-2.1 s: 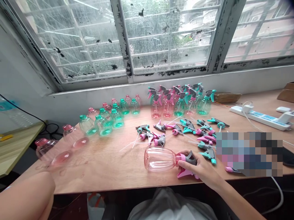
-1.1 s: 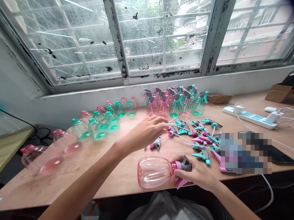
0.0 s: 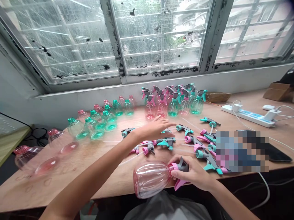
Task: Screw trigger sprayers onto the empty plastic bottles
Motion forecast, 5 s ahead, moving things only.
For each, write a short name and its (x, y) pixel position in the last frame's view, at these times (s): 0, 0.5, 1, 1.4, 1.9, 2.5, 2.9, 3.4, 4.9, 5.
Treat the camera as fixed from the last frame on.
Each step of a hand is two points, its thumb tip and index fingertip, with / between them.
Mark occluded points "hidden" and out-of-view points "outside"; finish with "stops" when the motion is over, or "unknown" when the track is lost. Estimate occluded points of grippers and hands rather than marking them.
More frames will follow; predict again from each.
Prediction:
clear pink plastic bottle: (152, 180) (154, 169) (152, 169) (154, 165) (153, 164) (154, 163) (154, 165) stops
pink and grey trigger sprayer: (181, 170) (182, 165) (181, 167) (182, 164) stops
left hand: (175, 137)/(178, 127) (150, 171)/(141, 149) (149, 181)/(141, 148) (148, 181)/(141, 148) (148, 180)/(139, 147) (149, 182)/(140, 147) (150, 183)/(136, 145) stops
right hand: (170, 172)/(170, 168) (171, 164)/(172, 163) (171, 168)/(172, 163) (171, 163)/(171, 159) (171, 166)/(171, 160) (171, 165)/(170, 160) (172, 164)/(171, 161) (173, 163)/(172, 160) stops

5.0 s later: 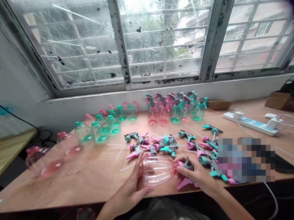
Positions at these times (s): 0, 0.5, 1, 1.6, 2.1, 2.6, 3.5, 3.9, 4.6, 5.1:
left hand: (152, 188)/(141, 151) (151, 185)/(142, 152) (151, 186)/(140, 152) (152, 187)/(141, 152) (151, 189)/(141, 153) (152, 190)/(141, 153) (151, 185)/(140, 153) (153, 187)/(142, 153) (151, 182)/(146, 154) (150, 179)/(144, 152)

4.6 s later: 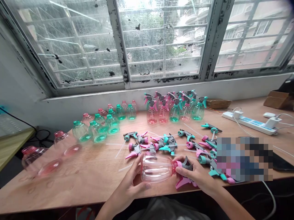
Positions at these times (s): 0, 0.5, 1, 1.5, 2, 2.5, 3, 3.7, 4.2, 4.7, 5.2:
left hand: (150, 182)/(145, 153) (149, 179)/(143, 152) (150, 185)/(142, 152) (151, 185)/(142, 150) (149, 184)/(141, 152) (147, 185)/(141, 153) (148, 186)/(145, 154) (148, 184)/(138, 151) (150, 186)/(142, 151) (149, 183)/(141, 153) (145, 181)/(139, 153)
right hand: (176, 167)/(174, 164) (174, 170)/(173, 164) (175, 171)/(173, 164) (175, 172)/(173, 164) stops

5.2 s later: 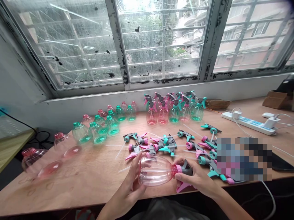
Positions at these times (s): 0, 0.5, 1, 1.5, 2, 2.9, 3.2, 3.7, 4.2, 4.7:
left hand: (145, 182)/(139, 154) (149, 186)/(140, 153) (150, 188)/(137, 152) (149, 186)/(140, 153) (149, 186)/(140, 154) (149, 182)/(140, 152) (148, 184)/(140, 153) (150, 188)/(139, 153) stops

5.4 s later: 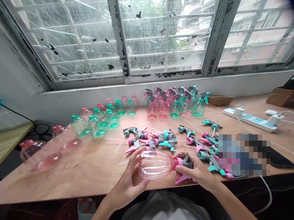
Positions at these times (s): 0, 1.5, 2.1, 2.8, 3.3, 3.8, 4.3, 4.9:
left hand: (149, 178)/(143, 149) (149, 179)/(143, 148) (149, 182)/(142, 147) (148, 179)/(143, 149) (150, 184)/(143, 147) (151, 182)/(144, 147) (148, 179)/(142, 148) (147, 180)/(142, 147)

